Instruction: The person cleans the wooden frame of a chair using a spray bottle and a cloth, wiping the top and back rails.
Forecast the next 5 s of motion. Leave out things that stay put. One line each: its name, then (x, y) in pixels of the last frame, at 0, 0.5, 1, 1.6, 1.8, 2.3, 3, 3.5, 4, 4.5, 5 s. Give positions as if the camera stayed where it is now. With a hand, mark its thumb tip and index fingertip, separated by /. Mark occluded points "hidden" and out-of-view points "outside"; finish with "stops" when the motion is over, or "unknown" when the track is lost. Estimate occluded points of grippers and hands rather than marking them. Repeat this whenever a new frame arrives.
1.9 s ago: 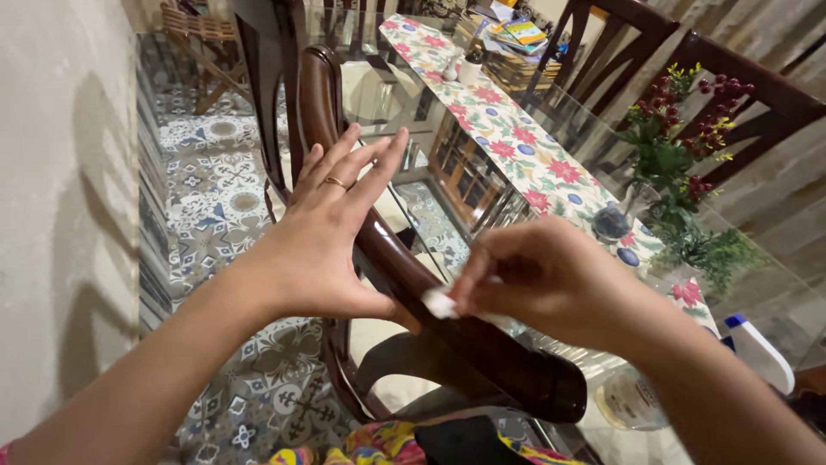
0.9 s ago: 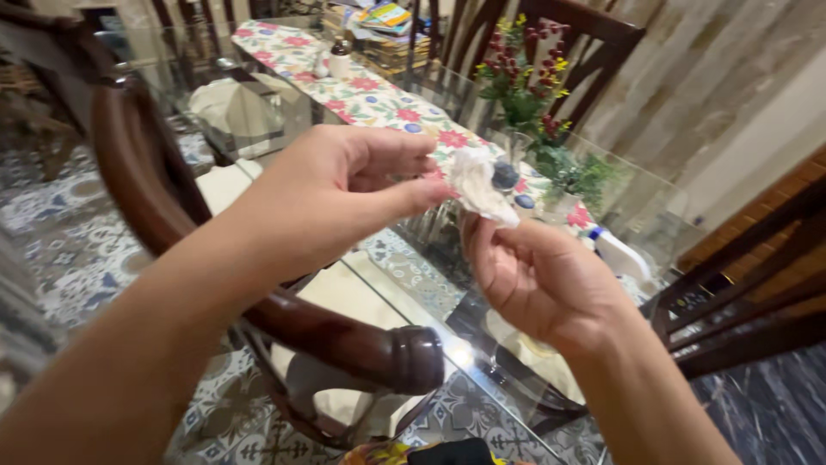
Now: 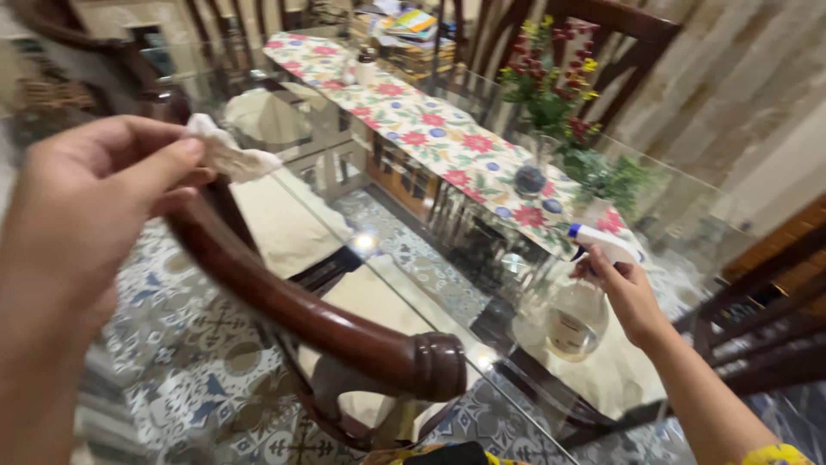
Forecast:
small crumpled white cloth: (232, 152) (194, 158) (219, 181) (166, 185) (127, 175) (214, 169) (327, 286) (309, 290) (368, 326) (325, 300) (218, 183)
clear spray bottle with white and blue trigger: (583, 300) (516, 243) (467, 237) (517, 248) (554, 260) (572, 264) stops
left hand: (193, 142)/(198, 139) (158, 149)/(169, 151) (182, 171)/(194, 176) (136, 190)/(152, 195) (89, 182)/(102, 181) (176, 165)/(182, 166) (229, 200)/(238, 189) (191, 231)/(207, 197) (193, 244)/(201, 201) (196, 258)/(200, 206) (199, 264)/(198, 209)
right hand: (593, 252)/(577, 254) (482, 177)/(469, 218) (425, 191)/(429, 209) (576, 143)/(546, 167) (592, 185)/(578, 190) (624, 211)/(652, 217) (346, 291)/(334, 275) (335, 306)/(310, 288) (395, 337)/(382, 328) (343, 313)/(328, 296) (227, 195)/(223, 182)

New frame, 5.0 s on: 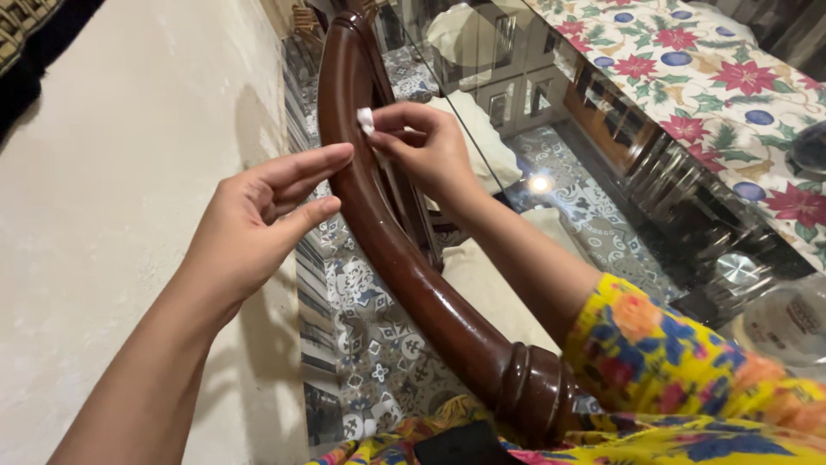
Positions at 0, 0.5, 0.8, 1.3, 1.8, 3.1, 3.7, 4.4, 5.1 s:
small crumpled white cloth: (366, 121) (462, 280) (387, 223) (409, 292) (403, 251) (484, 419) (360, 283) (404, 227) (451, 265)
left hand: (337, 201)/(344, 148) (336, 203)/(343, 152) (341, 213)/(352, 152) (323, 229)/(331, 137) (341, 217)/(350, 146) (305, 214)/(348, 153) (325, 213)/(353, 158) (370, 270)/(345, 143) (352, 238)/(330, 124)
right hand: (373, 135)/(371, 121) (479, 294)/(469, 280) (417, 234)/(400, 223) (430, 272)/(416, 289) (431, 252)/(416, 254) (528, 417)/(466, 439) (389, 294)/(363, 304) (428, 235)/(415, 226) (466, 279)/(455, 265)

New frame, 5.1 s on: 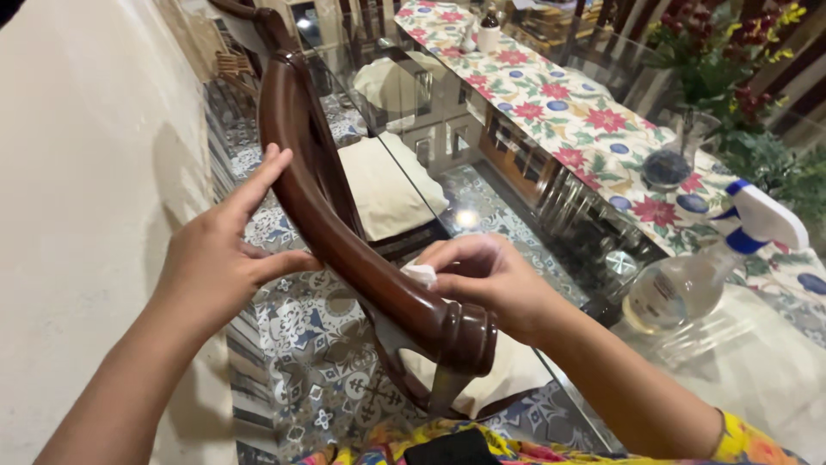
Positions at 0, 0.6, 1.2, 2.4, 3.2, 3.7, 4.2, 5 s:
small crumpled white cloth: (419, 275) (336, 127) (341, 146) (359, 252) (263, 196) (490, 321) outside outside
left hand: (323, 257)/(293, 150) (347, 265)/(323, 158) (297, 133)/(304, 96) (282, 117)/(307, 70) (257, 113)/(283, 80) (317, 165)/(314, 126) (640, 253)/(610, 156) outside
right hand: (435, 286)/(423, 275) (343, 134)/(342, 125) (347, 156)/(347, 152) (360, 247)/(356, 249) (286, 202)/(265, 193) (510, 320)/(487, 308) outside outside

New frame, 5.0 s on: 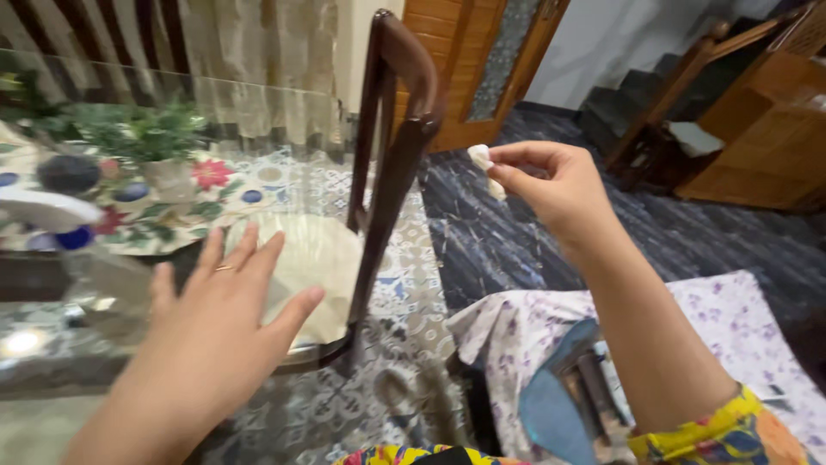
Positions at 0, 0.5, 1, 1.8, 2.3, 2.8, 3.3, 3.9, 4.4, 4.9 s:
small crumpled white cloth: (487, 168) (450, 66) (407, 92) (422, 36) (426, 51) (431, 56) (435, 50) (438, 0) (390, 11) outside
clear spray bottle with white and blue trigger: (90, 271) (90, 271) (90, 271) (90, 271) (90, 271) (90, 271) (90, 271) (90, 271) (90, 271) (107, 219)
left hand: (307, 297)/(267, 229) (400, 158)/(344, 92) (425, 143)/(359, 63) (426, 147)/(384, 72) (423, 161)/(380, 76) (423, 158)/(381, 79) (425, 163)/(384, 84) (415, 154)/(369, 79) (150, 160)/(42, 152) (71, 135)/(46, 159)
right hand: (493, 170)/(488, 157) (464, 64)/(454, 60) (427, 96)/(411, 84) (433, 37)/(419, 29) (443, 51)/(428, 45) (451, 54)/(433, 45) (454, 52)/(437, 42) outside (402, 7)/outside outside

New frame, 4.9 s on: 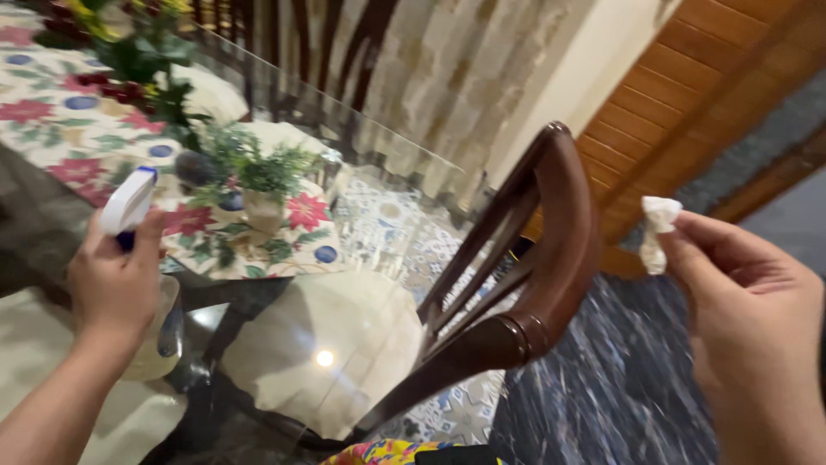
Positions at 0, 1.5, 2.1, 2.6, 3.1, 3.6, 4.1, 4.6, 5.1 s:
small crumpled white cloth: (658, 230) (598, 255) (545, 223) (510, 272) (523, 265) (516, 189) (515, 202) (514, 213) (477, 290)
clear spray bottle with white and blue trigger: (142, 291) (292, 273) (183, 279) (161, 253) stops
left hand: (157, 209)/(136, 216) (325, 236)/(344, 230) (207, 242)/(201, 222) (206, 274)/(154, 288) (491, 278)/(442, 177) (481, 288)/(438, 197) (486, 297)/(447, 203) (501, 301)/(447, 210) (491, 363)/(430, 222)
right hand: (670, 234)/(668, 214) (622, 259)/(624, 239) (566, 229)/(552, 215) (538, 279)/(515, 266) (548, 272)/(534, 253) (536, 190)/(518, 184) (519, 236)/(513, 238) (522, 209)/(517, 211) (491, 281)/(479, 283)

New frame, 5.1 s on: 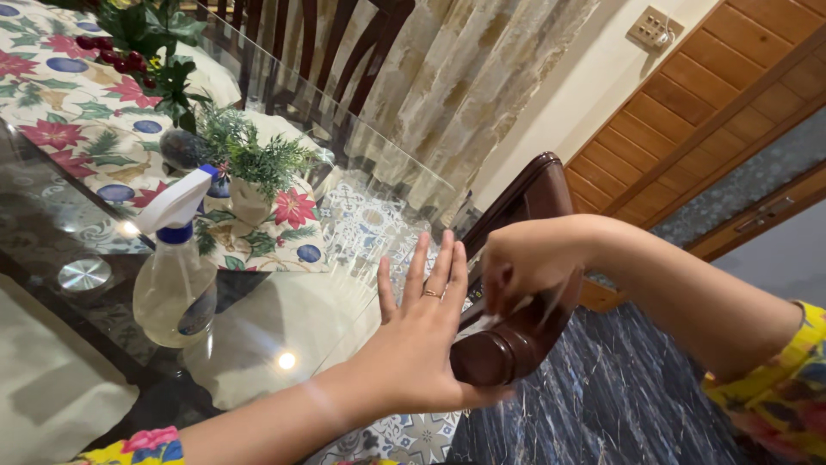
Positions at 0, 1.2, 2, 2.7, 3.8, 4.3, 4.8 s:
small crumpled white cloth: (490, 319) (554, 232) (529, 206) (519, 231) (546, 170) (536, 276) (527, 276)
left hand: (507, 404)/(451, 248) (481, 384)/(456, 262) (473, 400)/(470, 271) (474, 406)/(486, 287) (461, 389)/(470, 273) (449, 378)/(466, 260) (442, 373)/(464, 251)
right hand: (507, 311)/(493, 311) (572, 239)/(555, 226) (543, 203)/(533, 207) (535, 218)/(521, 230) (569, 180)/(549, 166) (560, 299)/(541, 271) (552, 300)/(535, 273)

